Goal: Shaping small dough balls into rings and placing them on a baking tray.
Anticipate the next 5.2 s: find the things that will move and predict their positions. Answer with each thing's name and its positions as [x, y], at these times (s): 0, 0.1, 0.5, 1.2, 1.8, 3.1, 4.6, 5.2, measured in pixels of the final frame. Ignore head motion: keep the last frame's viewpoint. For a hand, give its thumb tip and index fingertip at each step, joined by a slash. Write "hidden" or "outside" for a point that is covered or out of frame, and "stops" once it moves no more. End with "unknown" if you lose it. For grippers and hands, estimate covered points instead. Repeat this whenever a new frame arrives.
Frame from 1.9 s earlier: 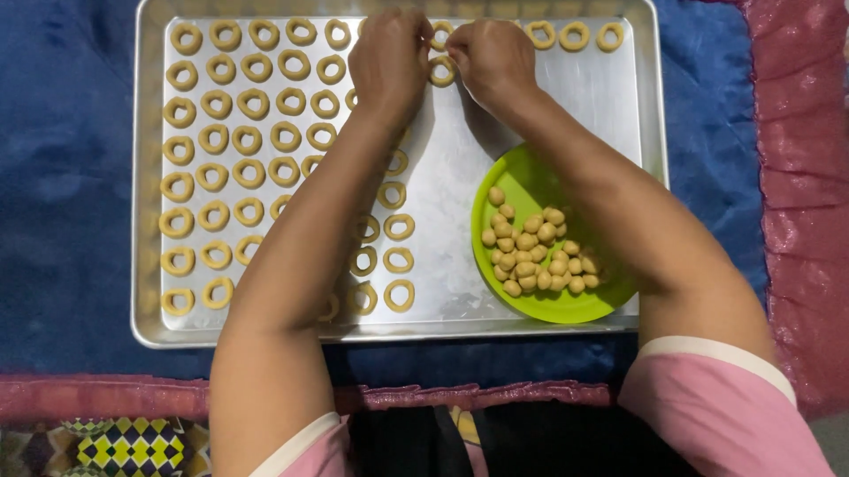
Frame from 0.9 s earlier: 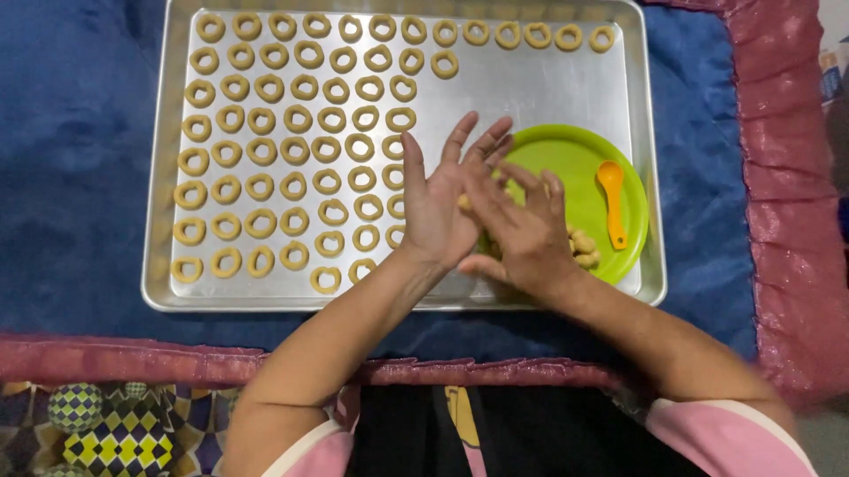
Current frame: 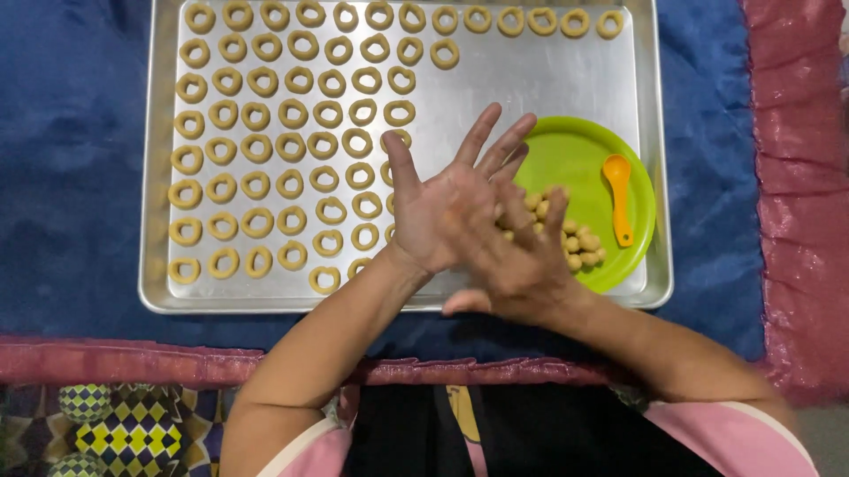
yellow dough piece: [464, 205] [464, 205] [465, 206] [459, 205] [453, 204] hidden [488, 219] [499, 163]
left hand: [383, 139]/[499, 109] [385, 132]/[495, 109] [384, 138]/[497, 110] [390, 136]/[506, 116] [390, 142]/[509, 117] [396, 134]/[507, 116] [429, 144]/[530, 129] [485, 150]/[501, 168]
right hand: [438, 299]/[449, 203] [427, 324]/[430, 235] [445, 282]/[458, 189] [436, 308]/[439, 213] [446, 286]/[451, 192] [434, 305]/[433, 209] [471, 240]/[476, 189] [503, 193]/[508, 181]

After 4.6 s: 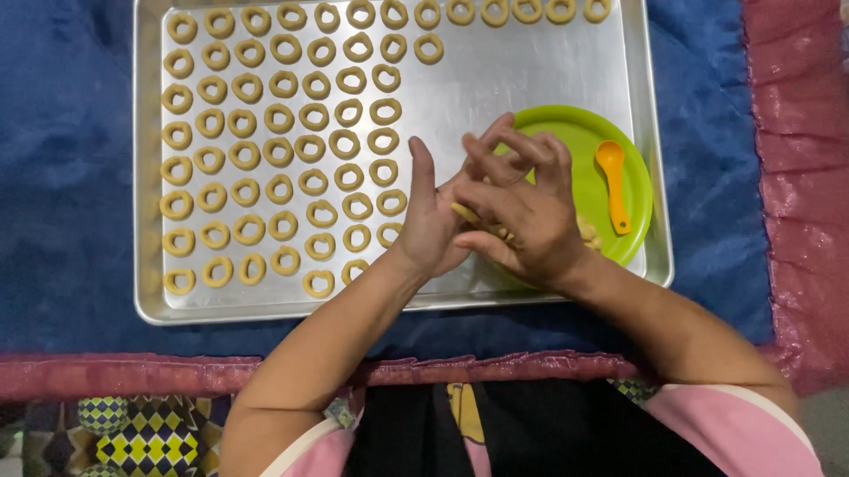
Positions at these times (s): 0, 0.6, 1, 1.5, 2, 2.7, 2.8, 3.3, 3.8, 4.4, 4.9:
yellow dough piece: [468, 215] [478, 158] [460, 156] [497, 183] [491, 192] [456, 42] [457, 45] [452, 47] [444, 52] stops
left hand: [409, 142]/[513, 121] [467, 145]/[484, 162] [436, 129]/[445, 128] [488, 164]/[487, 159] [494, 177]/[491, 168] [442, 36]/[442, 20] [443, 34]/[438, 17] [434, 29]/[431, 14] [428, 55]/[426, 26] [356, 146]/[449, 110] [361, 154]/[472, 114]
right hand: [457, 237]/[460, 185] [488, 187]/[493, 175] [491, 204]/[485, 182] [507, 168]/[513, 151] [492, 184]/[499, 170] [467, 35]/[463, 36] [465, 34]/[463, 34] [469, 35]/[466, 35] [491, 178]/[492, 170] [433, 274]/[427, 196] [429, 293]/[434, 203]

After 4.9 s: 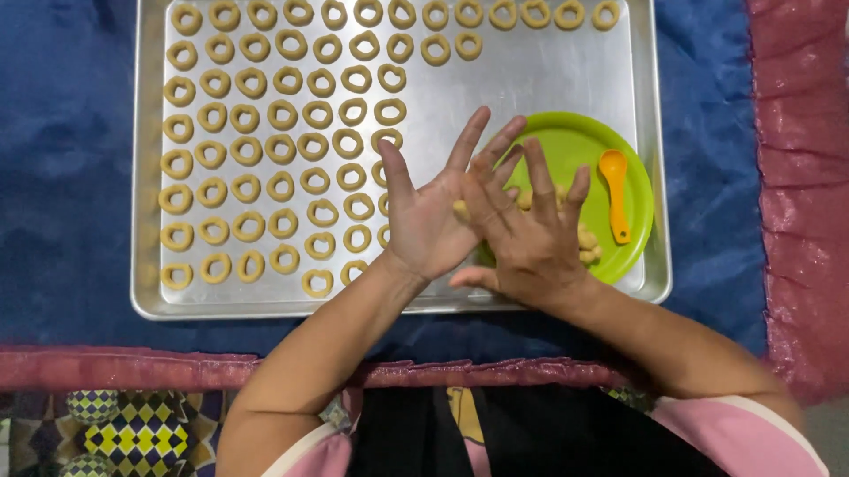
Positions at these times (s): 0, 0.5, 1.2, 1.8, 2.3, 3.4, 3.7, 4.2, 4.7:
yellow dough piece: [460, 208] [460, 204] hidden hidden [440, 211] hidden hidden [436, 214] [471, 222]
left hand: [377, 144]/[490, 108] [377, 142]/[490, 107] [381, 136]/[495, 113] [382, 138]/[500, 114] [384, 137]/[503, 114] [391, 139]/[509, 118] [393, 141]/[510, 122] [394, 140]/[507, 123] [414, 144]/[522, 130]
right hand: [440, 289]/[449, 198] [441, 290]/[447, 192] [436, 305]/[435, 218] [443, 311]/[433, 223] [450, 303]/[440, 203] [448, 301]/[433, 206] [447, 306]/[431, 217] [444, 312]/[430, 224] [465, 242]/[465, 181]

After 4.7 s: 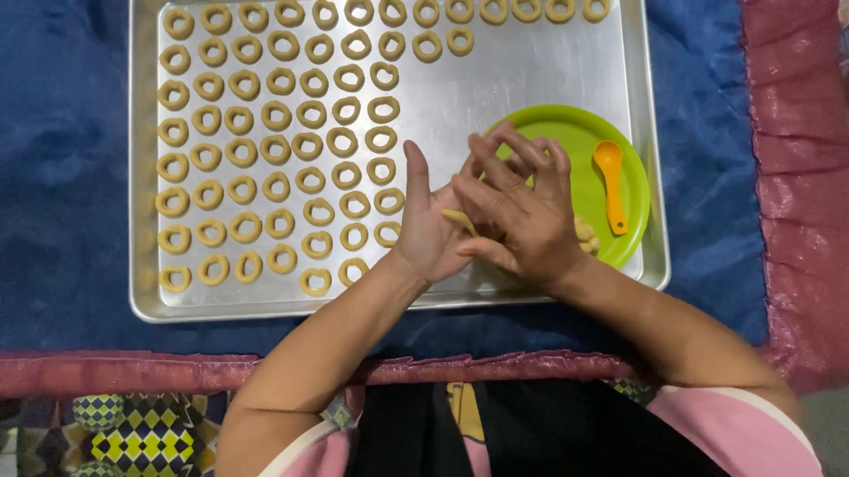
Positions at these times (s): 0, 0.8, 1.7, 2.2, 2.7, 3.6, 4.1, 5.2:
yellow dough piece: [460, 220] [465, 176] [491, 153] [505, 62] [494, 31] [485, 40] stops
left hand: [403, 144]/[511, 128] [451, 143]/[488, 142] [487, 147]/[483, 135] [494, 57]/[495, 46] [476, 23]/[476, 14] [460, 49]/[463, 22] [430, 124]/[488, 108] [371, 135]/[483, 104]
right hand: [456, 241]/[455, 179] [467, 214]/[478, 196] [498, 142]/[501, 128] [513, 50]/[511, 45] [500, 23]/[500, 24] [541, 170]/[538, 155] [486, 208]/[488, 173] [435, 288]/[441, 199]

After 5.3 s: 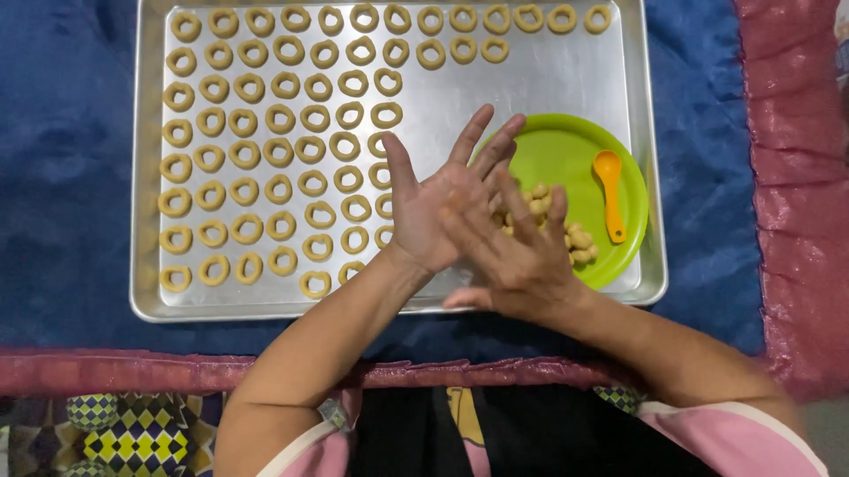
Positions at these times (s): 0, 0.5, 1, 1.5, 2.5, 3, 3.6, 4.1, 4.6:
yellow dough piece: [455, 200] [459, 206] [462, 212] [466, 217] [453, 215] [446, 213] [448, 213] [460, 217] [472, 221]
left hand: [381, 136]/[491, 110] [387, 136]/[501, 113] [384, 140]/[506, 116] [385, 138]/[505, 117] [391, 137]/[507, 120] [391, 137]/[509, 117] [391, 139]/[506, 118] [390, 140]/[508, 121] [418, 142]/[526, 124]
right hand: [439, 297]/[444, 210] [442, 305]/[438, 222] [453, 305]/[440, 210] [450, 276]/[452, 174] [446, 304]/[438, 211] [446, 303]/[440, 205] [447, 300]/[435, 209] [444, 305]/[435, 214] [462, 237]/[465, 195]

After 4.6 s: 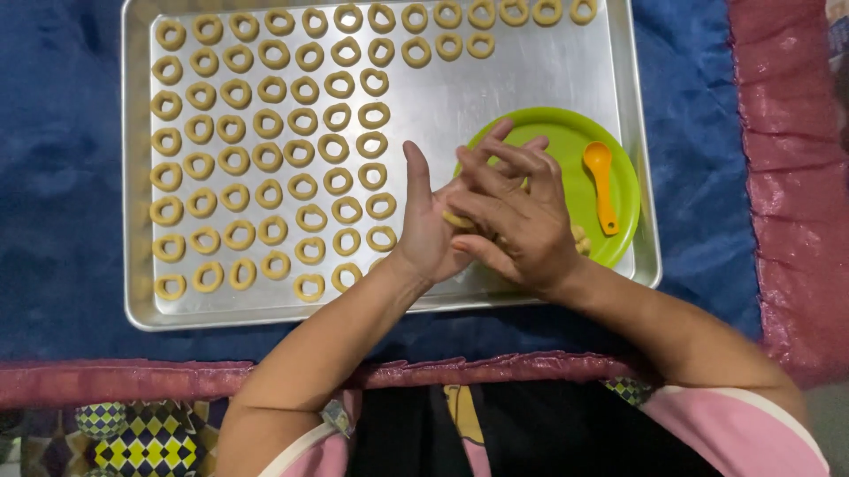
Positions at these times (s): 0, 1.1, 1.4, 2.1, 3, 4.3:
yellow dough piece: [459, 220] [486, 145] [500, 155] [500, 136] [517, 22] [496, 49]
left hand: [401, 143]/[510, 121] [456, 108]/[469, 106] [487, 135]/[486, 128] [493, 120]/[495, 118] [501, 16]/[503, 6] [480, 175]/[485, 153]
right hand: [450, 236]/[451, 194] [517, 154]/[517, 139] [521, 132]/[517, 121] [502, 124]/[503, 114] [521, 17]/[526, 16] [545, 208]/[541, 175]

